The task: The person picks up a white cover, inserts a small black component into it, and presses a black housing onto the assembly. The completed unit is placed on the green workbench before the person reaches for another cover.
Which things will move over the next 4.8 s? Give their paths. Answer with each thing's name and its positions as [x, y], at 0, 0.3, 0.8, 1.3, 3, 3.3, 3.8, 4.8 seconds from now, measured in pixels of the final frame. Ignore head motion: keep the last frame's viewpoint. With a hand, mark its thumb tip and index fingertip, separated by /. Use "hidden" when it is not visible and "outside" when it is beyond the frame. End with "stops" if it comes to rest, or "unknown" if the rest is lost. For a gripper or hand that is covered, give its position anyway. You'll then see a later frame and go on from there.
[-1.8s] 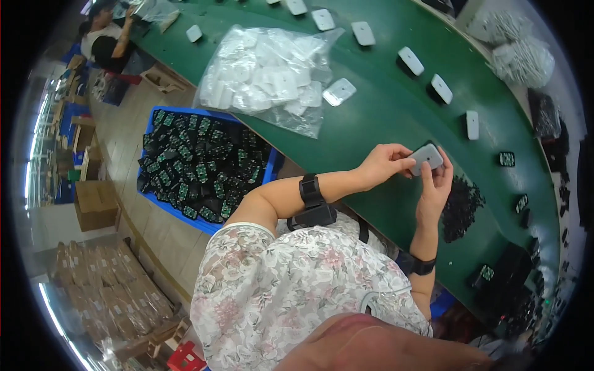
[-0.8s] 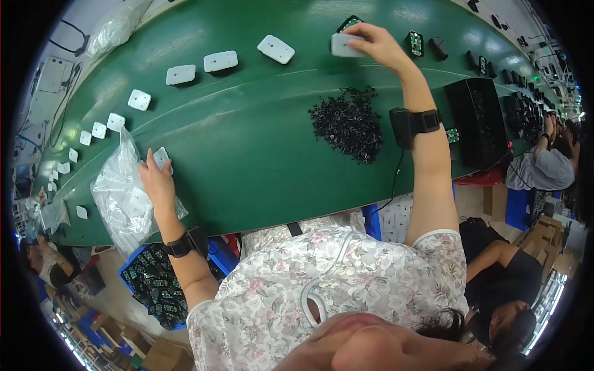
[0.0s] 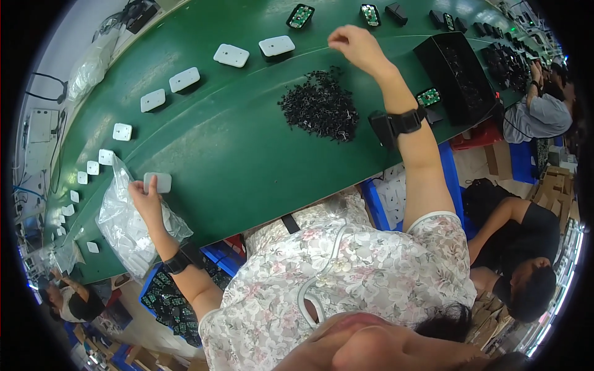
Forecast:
white plastic cover: [158, 183] [179, 175] [247, 155] [243, 169] [210, 165] [207, 162] [212, 157] hidden
black housing with circuit board: [300, 16] [300, 16] [300, 16] [300, 16] [294, 14] outside [253, 169] [219, 162]
small black component: hidden hidden [252, 146] [249, 158] [208, 163] [211, 159] [219, 152] hidden
left hand: [154, 176]/[142, 179] [172, 171]/[163, 169] [248, 152]/[246, 141] [247, 162]/[248, 157] [196, 153]/[199, 149] [206, 153]/[189, 146] [220, 163]/[203, 144] [220, 178]/[221, 156]
right hand: [332, 45]/[333, 39] [336, 63]/[339, 58] [256, 139]/[255, 135] [255, 155]/[259, 152] [304, 13]/[302, 1] [304, 3]/outside [278, 166]/[263, 152] [248, 154]/[225, 149]

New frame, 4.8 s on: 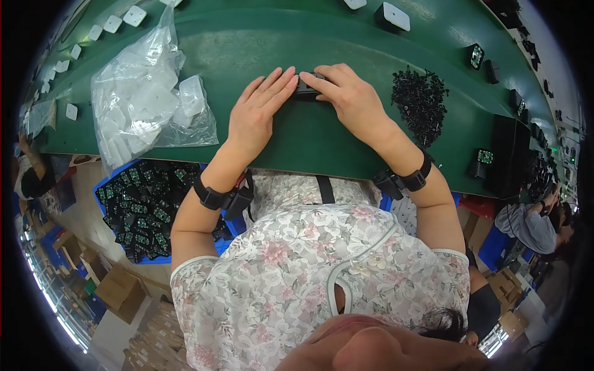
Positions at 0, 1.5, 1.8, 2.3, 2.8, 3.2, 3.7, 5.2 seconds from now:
black housing with circuit board: [307, 85] [433, 26] stops
white plastic cover: hidden hidden hidden [174, 101] [327, 104] [372, 99] [355, 108] [351, 102]
small black component: hidden hidden hidden hidden hidden [390, 90] [357, 94] [337, 99]
left hand: [275, 101]/[295, 78] [149, 107]/[134, 99] [161, 104]/[145, 91] [181, 87]/[175, 84] [314, 98]/[323, 88] [365, 104]/[370, 93] [345, 98]/[349, 94] [332, 98]/[339, 89]
right hand: [323, 95]/[305, 75] [449, 17]/[449, 10] [451, 40]/[449, 30] [406, 101]/[412, 94] [407, 95]/[411, 93] [398, 92]/[397, 92] [366, 100]/[369, 99] [354, 106]/[366, 97]

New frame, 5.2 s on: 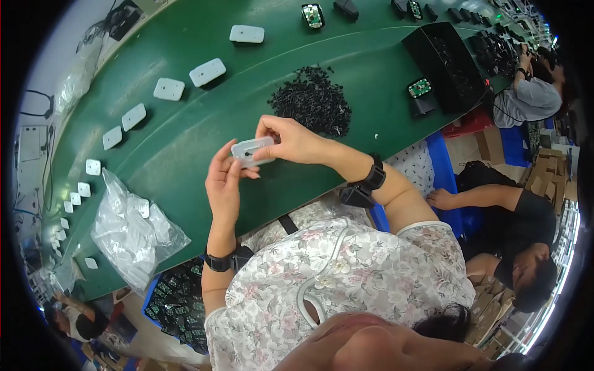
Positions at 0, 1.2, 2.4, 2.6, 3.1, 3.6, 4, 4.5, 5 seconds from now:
white plastic cover: [253, 151] [193, 176] [193, 176] [193, 176] [193, 176] [193, 176] [201, 173] hidden hidden
black housing with circuit board: [313, 16] [208, 182] [203, 190] [208, 191] [216, 193] [228, 138] [198, 157] [202, 171] [200, 170]
small black component: [248, 153] hidden hidden hidden hidden [207, 156] [223, 146] hidden hidden
left hand: [238, 159]/[240, 147] [189, 173]/[224, 144] [218, 177]/[209, 149] [244, 180]/[207, 151] [224, 187]/[222, 156] [219, 163]/[187, 162] [216, 162]/[199, 142] [210, 176]/[213, 149] [217, 174]/[211, 150]
right hand: [256, 154]/[262, 138] [239, 165]/[225, 137] [232, 162]/[223, 157] [236, 155]/[234, 143] [243, 166]/[238, 154] [256, 108]/[241, 100] [234, 131]/[216, 119] [236, 152]/[218, 143] [232, 150]/[216, 143]

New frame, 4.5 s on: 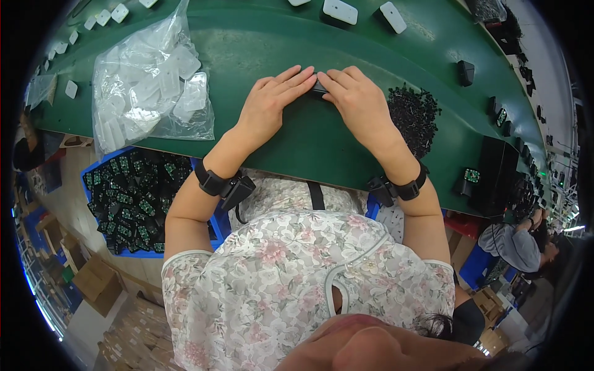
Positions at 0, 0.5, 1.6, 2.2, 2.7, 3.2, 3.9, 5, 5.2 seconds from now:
white plastic cover: hidden hidden [412, 83] [430, 41] [443, 50] [472, 67] stops
black housing with circuit board: [318, 86] [318, 84] [416, 73] [424, 39] [442, 53] [467, 70] stops
white plastic cover: hidden hidden hidden [145, 93] [165, 79] [156, 92] [336, 107] [333, 109] [331, 109]
left hand: [283, 95]/[314, 76] [291, 100]/[312, 76] [341, 91]/[340, 65] [161, 90]/[157, 81] [170, 90]/[158, 65] [159, 87]/[153, 77] [328, 102]/[334, 97] [325, 106]/[332, 104] [323, 105]/[331, 101]
right hand: [329, 98]/[324, 77] [329, 93]/[322, 75] [388, 73]/[392, 52] [427, 36]/[421, 27] [416, 34]/[406, 21] [433, 30]/[433, 20] [427, 109]/[430, 110] [425, 93]/[426, 92] [428, 91]/[431, 93]

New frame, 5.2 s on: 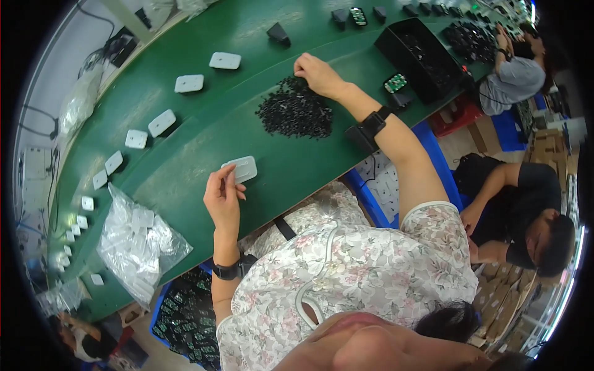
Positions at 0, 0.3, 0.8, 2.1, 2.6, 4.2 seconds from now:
white plastic cover: [239, 170] [238, 160] [224, 172] [231, 167] [204, 179] hidden
black housing with circuit board: [278, 35] [278, 35] [278, 35] [278, 35] hidden [209, 188]
small black component: hidden [241, 139] hidden [234, 172] [202, 178] hidden
left hand: [231, 173]/[234, 166] [231, 165]/[233, 154] [221, 180]/[222, 172] [233, 177]/[234, 174] [189, 170]/[191, 169] [220, 196]/[219, 172]
right hand: [298, 70]/[301, 69] [249, 137]/[247, 131] [231, 170]/[232, 166] [239, 170]/[245, 157] [276, 30]/[254, 31] [246, 174]/[227, 167]

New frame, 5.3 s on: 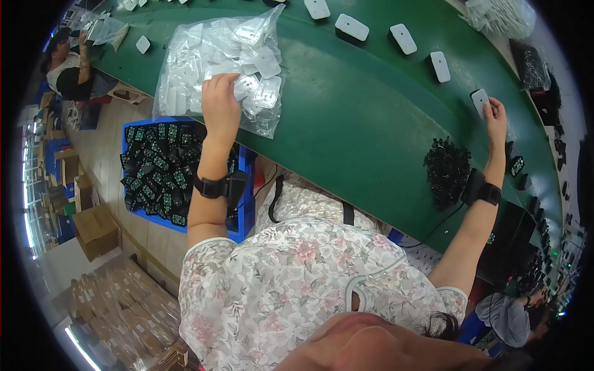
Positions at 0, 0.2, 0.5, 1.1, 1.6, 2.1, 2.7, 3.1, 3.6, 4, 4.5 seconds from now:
white plastic cover: hidden hidden [243, 55] [338, 110] [409, 140] [396, 130] [392, 130] [390, 133] [385, 131] [383, 141] [312, 96]
small black component: hidden hidden hidden hidden [438, 137] [401, 128] [395, 133] [385, 136] [358, 118] [337, 106] [313, 94]
left hand: [235, 83]/[240, 75] [246, 70]/[246, 61] [250, 58]/[245, 41] [328, 109]/[331, 97] [404, 140]/[411, 135] [395, 130]/[399, 126] [381, 132]/[385, 115] [378, 139]/[381, 131] [375, 134]/[373, 132] [372, 139]/[372, 138] [315, 76]/[317, 75]
right hand: [485, 101]/[485, 96] [484, 102]/[485, 98] [489, 107]/[493, 106] [453, 149]/[456, 151] [445, 139]/[447, 137] [406, 130]/[409, 127] [401, 142]/[405, 141] [391, 144]/[396, 145] [385, 140]/[393, 141] [383, 146]/[398, 144] [490, 211]/[493, 227]

